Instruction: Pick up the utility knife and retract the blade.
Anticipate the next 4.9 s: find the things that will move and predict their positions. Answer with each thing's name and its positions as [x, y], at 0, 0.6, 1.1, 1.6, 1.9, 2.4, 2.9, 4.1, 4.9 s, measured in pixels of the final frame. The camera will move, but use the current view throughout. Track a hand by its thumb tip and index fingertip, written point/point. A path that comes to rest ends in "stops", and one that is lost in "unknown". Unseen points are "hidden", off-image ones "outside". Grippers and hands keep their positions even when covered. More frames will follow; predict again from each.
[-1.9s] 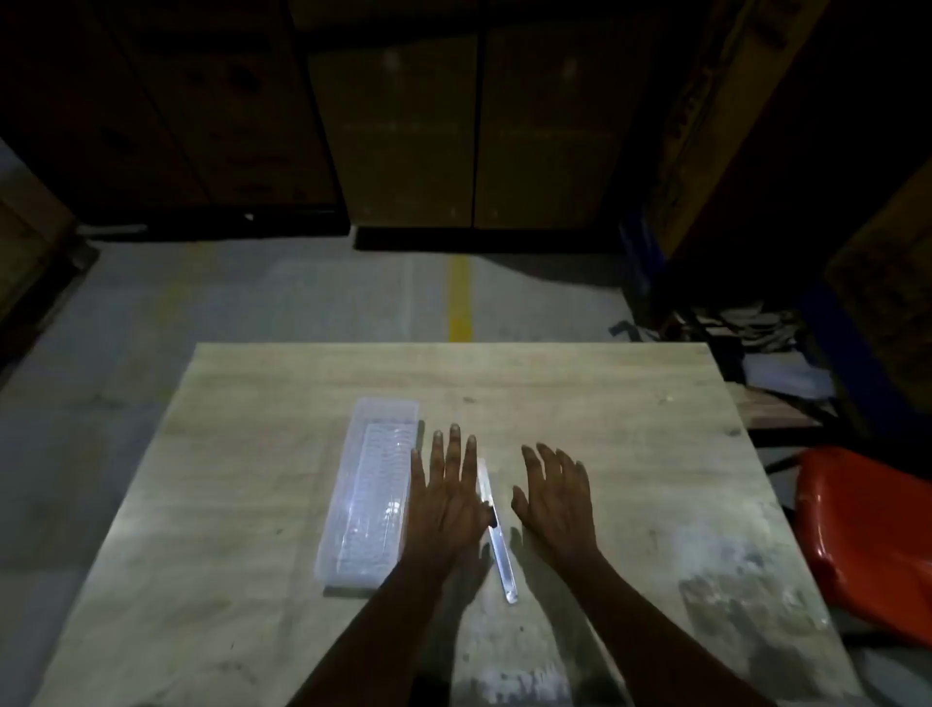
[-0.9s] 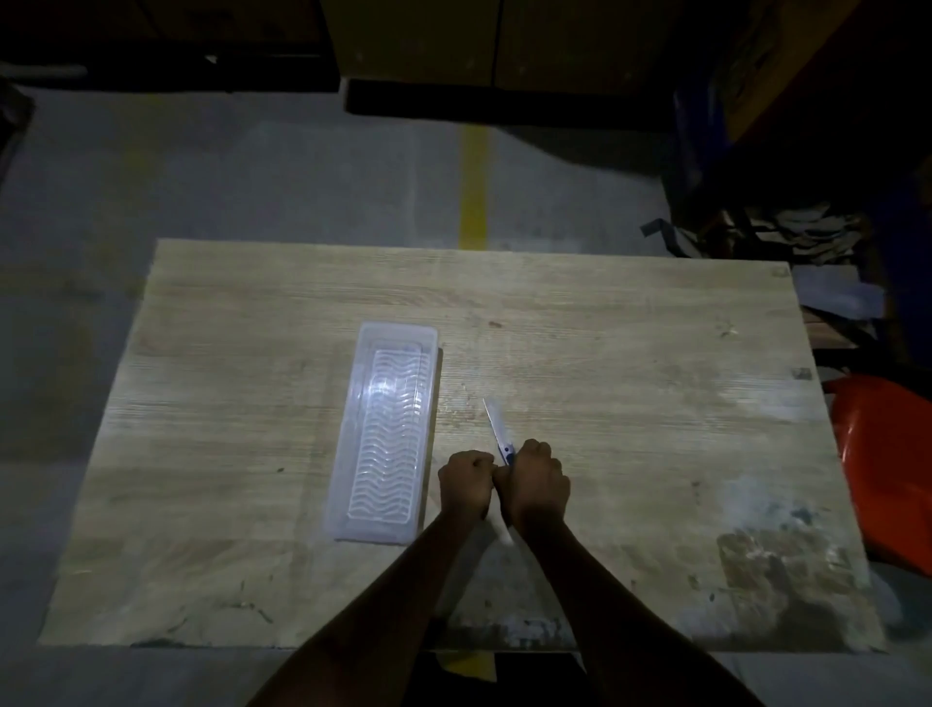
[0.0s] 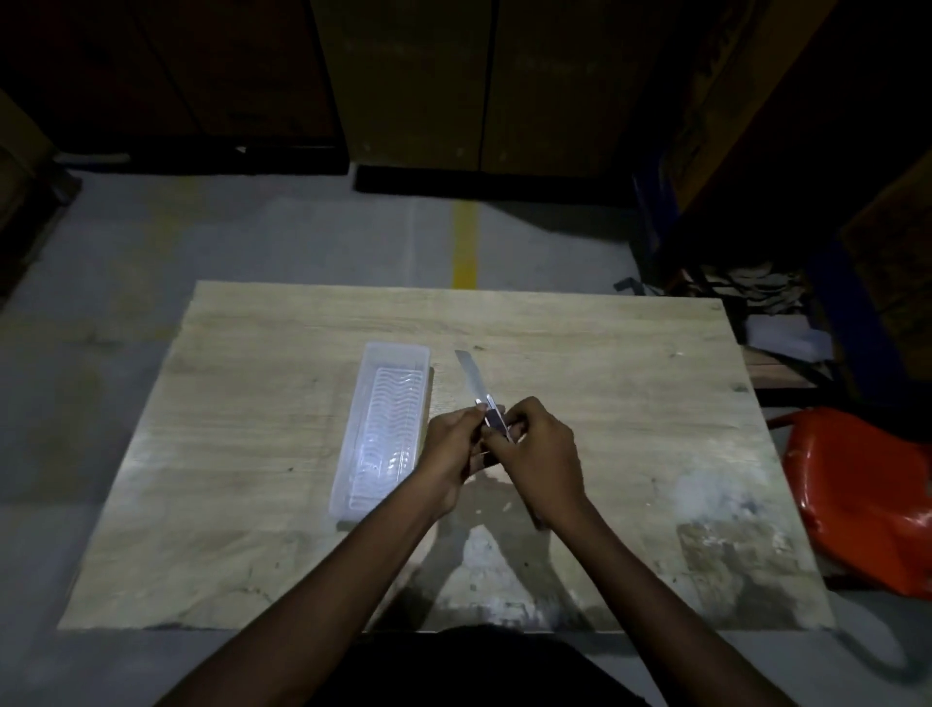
silver and black utility knife: [498, 426] [521, 467] [510, 459] [514, 468] [517, 468] [523, 461] [518, 459] [486, 423] [505, 459]
left hand: [487, 410]/[505, 414] [493, 404]/[514, 419] [473, 389]/[497, 390] [473, 391]/[500, 393] [476, 388]/[504, 391] [485, 383]/[510, 383] [482, 380]/[505, 376] [483, 399]/[482, 382] [373, 468]/[353, 428]
right hand: [486, 422]/[505, 432] [500, 401]/[492, 476] [501, 424]/[496, 491] [511, 460]/[503, 516] [517, 464]/[517, 514] [527, 469]/[528, 502] [526, 470]/[519, 475] [507, 445]/[500, 432] [509, 479]/[514, 472]

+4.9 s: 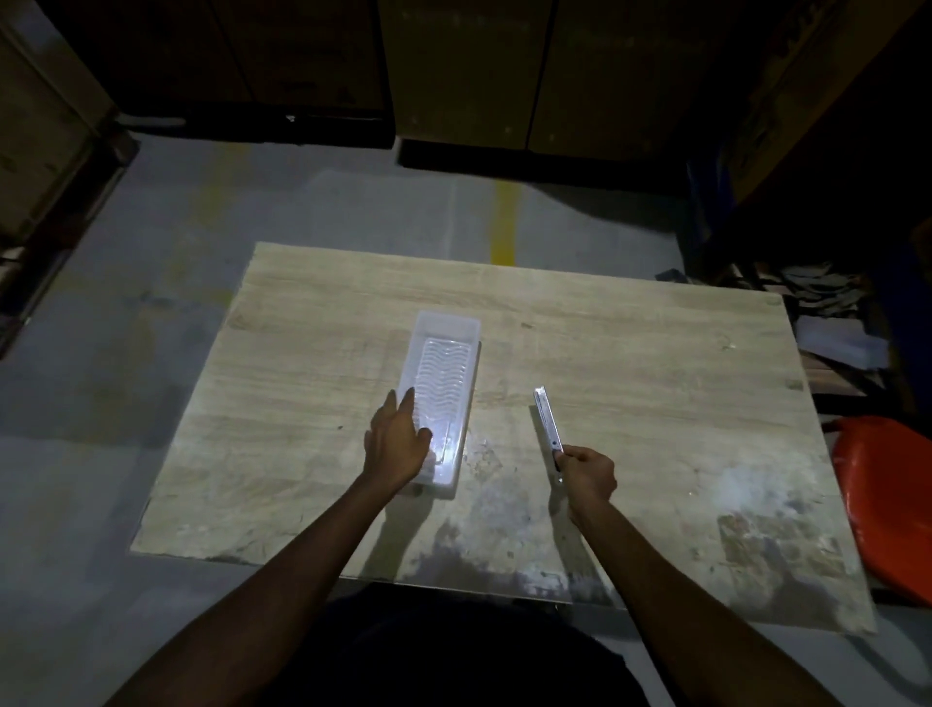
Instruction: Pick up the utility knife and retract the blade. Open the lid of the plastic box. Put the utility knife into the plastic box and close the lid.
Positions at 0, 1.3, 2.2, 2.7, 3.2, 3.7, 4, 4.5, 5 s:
silver and black utility knife: [552, 434] [528, 450] [528, 450] [528, 450] [528, 450] [531, 442] [534, 438] [526, 424] [425, 378]
clear plastic box with wavy insert: [438, 401] [418, 399] [412, 396] [399, 404] [372, 404] [378, 416] stops
clear plastic lid: [438, 396] [420, 395] [415, 392] [404, 387] [438, 415] [451, 413] stops
left hand: [425, 431]/[407, 391] [380, 433]/[385, 420] [383, 438]/[392, 443] [366, 459]/[369, 460] [344, 456]/[351, 448] [354, 455]/[349, 438] [349, 455]/[349, 437] [353, 453]/[352, 440] [360, 455]/[355, 451]
right hand: [555, 454]/[559, 448] [464, 429]/[482, 409] [367, 465]/[404, 423] [396, 458]/[417, 416] [480, 474]/[483, 451] [519, 450]/[536, 442] [523, 440]/[546, 438] [523, 434]/[538, 441] [420, 383]/[434, 379]

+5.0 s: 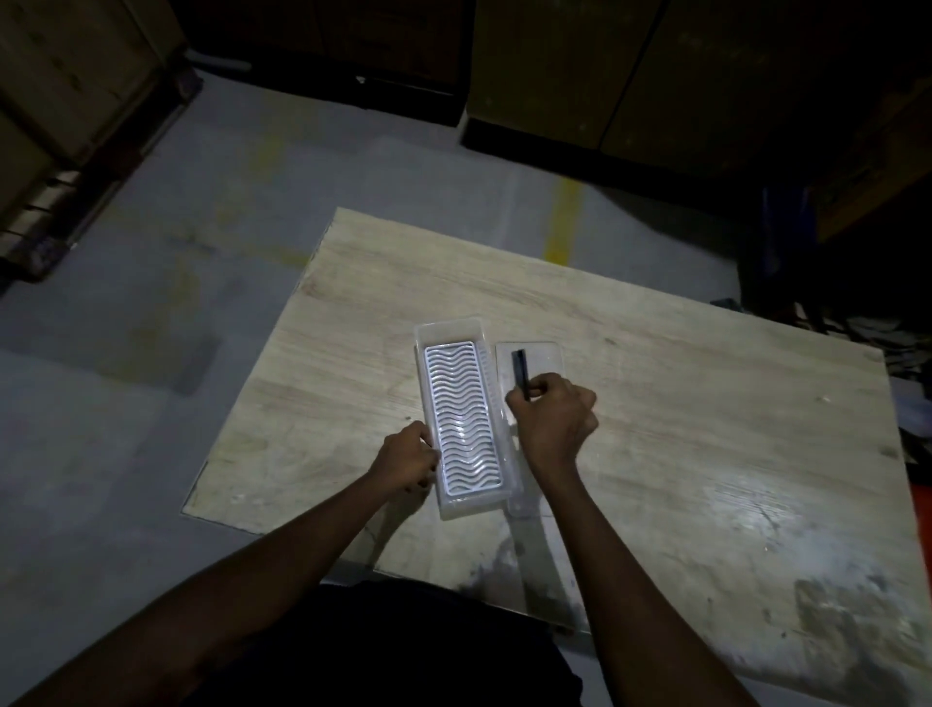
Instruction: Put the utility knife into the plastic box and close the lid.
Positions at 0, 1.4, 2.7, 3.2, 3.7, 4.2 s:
silver and black utility knife: [524, 386] [464, 433] stops
clear plastic lid: [536, 415] [538, 423] [504, 390] [464, 408] [464, 406] [472, 403]
left hand: [436, 454]/[431, 449] [437, 452]/[437, 454] [439, 470]/[440, 440] [435, 460]/[442, 454] [434, 493]/[442, 444] [431, 489]/[451, 445]
right hand: [516, 390]/[528, 388] [480, 404]/[504, 398] [486, 408]/[485, 383] [443, 499]/[442, 473] [480, 475]/[488, 448] [512, 481]/[523, 459]

